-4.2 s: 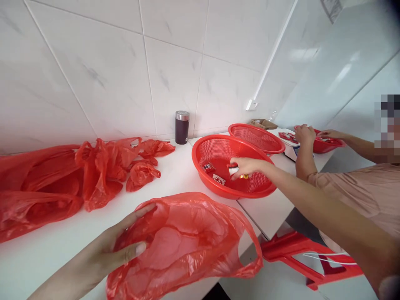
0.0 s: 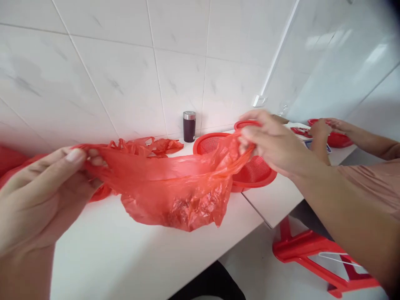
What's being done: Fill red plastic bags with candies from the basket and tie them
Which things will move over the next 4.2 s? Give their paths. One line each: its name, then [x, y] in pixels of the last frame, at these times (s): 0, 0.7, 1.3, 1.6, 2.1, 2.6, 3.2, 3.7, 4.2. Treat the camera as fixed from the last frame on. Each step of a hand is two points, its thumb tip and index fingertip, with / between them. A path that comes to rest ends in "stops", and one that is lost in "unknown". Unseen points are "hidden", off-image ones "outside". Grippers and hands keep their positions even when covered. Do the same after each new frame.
red plastic bag: [175, 190] [151, 211] [143, 219] [152, 217] [148, 226] [149, 211] [158, 203] [156, 204] [156, 211]
left hand: [81, 153]/[99, 162] [169, 164]/[165, 173] [157, 168]/[154, 184] [141, 182]/[149, 181] [128, 195]/[129, 210] [135, 182]/[137, 192] [144, 192]/[146, 192] [139, 190]/[140, 190] [128, 195]/[123, 209]
right hand: [245, 131]/[241, 122] [113, 115]/[117, 112] [154, 181]/[153, 169] [157, 162]/[145, 164] [168, 184]/[178, 191] [164, 194]/[173, 189] [182, 192]/[182, 190] [182, 200]/[185, 199] [188, 213]/[196, 209]

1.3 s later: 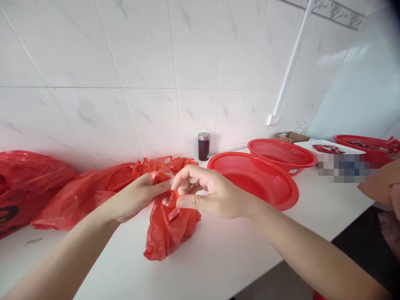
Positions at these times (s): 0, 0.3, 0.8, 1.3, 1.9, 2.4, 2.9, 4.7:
red plastic bag: [170, 225] [174, 227] [170, 235] [169, 224] [175, 218] [173, 219] [173, 226] hidden
left hand: [177, 185]/[175, 199] [163, 197]/[170, 196] [152, 208]/[151, 222] [156, 197]/[157, 206] [162, 207]/[163, 207] [157, 205]/[158, 205] [148, 209]/[143, 223] [143, 199]/[147, 200]
right hand: [177, 196]/[176, 186] [177, 179]/[168, 181] [185, 200]/[194, 208] [180, 211]/[188, 206] [196, 210]/[197, 208] [196, 218]/[199, 218] [202, 233]/[210, 230] [197, 138]/[204, 131]

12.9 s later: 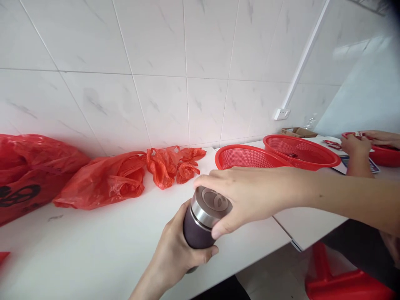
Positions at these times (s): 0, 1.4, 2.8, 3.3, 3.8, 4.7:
dark purple thermos with steel lid: [204, 222] [204, 230] [207, 139] stops
red plastic bag: [191, 155] [191, 155] [191, 155] [188, 154] [184, 141] [191, 223]
right hand: [211, 233]/[202, 197] [208, 230]/[211, 202] [201, 130]/[206, 126] [191, 148]/[192, 145] [199, 136]/[194, 139] [235, 216]/[226, 229]

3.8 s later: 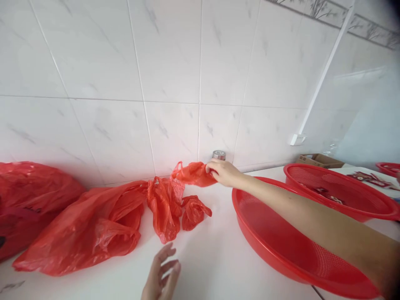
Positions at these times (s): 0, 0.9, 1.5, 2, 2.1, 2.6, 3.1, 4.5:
red plastic bag: [195, 174] outside outside outside outside outside outside outside
red plastic basket: [341, 192] [341, 192] [341, 192] [341, 192] [341, 192] [341, 192] [341, 192] [332, 188]
left hand: [174, 258]/[171, 247] outside/[104, 268] outside outside outside outside outside [239, 266]/[235, 258]
right hand: [214, 171]/[207, 173] outside outside outside/[241, 293] outside outside outside [344, 204]/[337, 198]

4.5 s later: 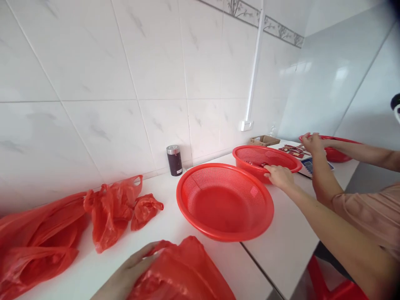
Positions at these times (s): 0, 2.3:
red plastic basket: [266, 162] [240, 171]
handful of wrapped candies: [259, 164] [219, 217]
right hand: [267, 172]/[264, 169] [205, 212]/[203, 203]

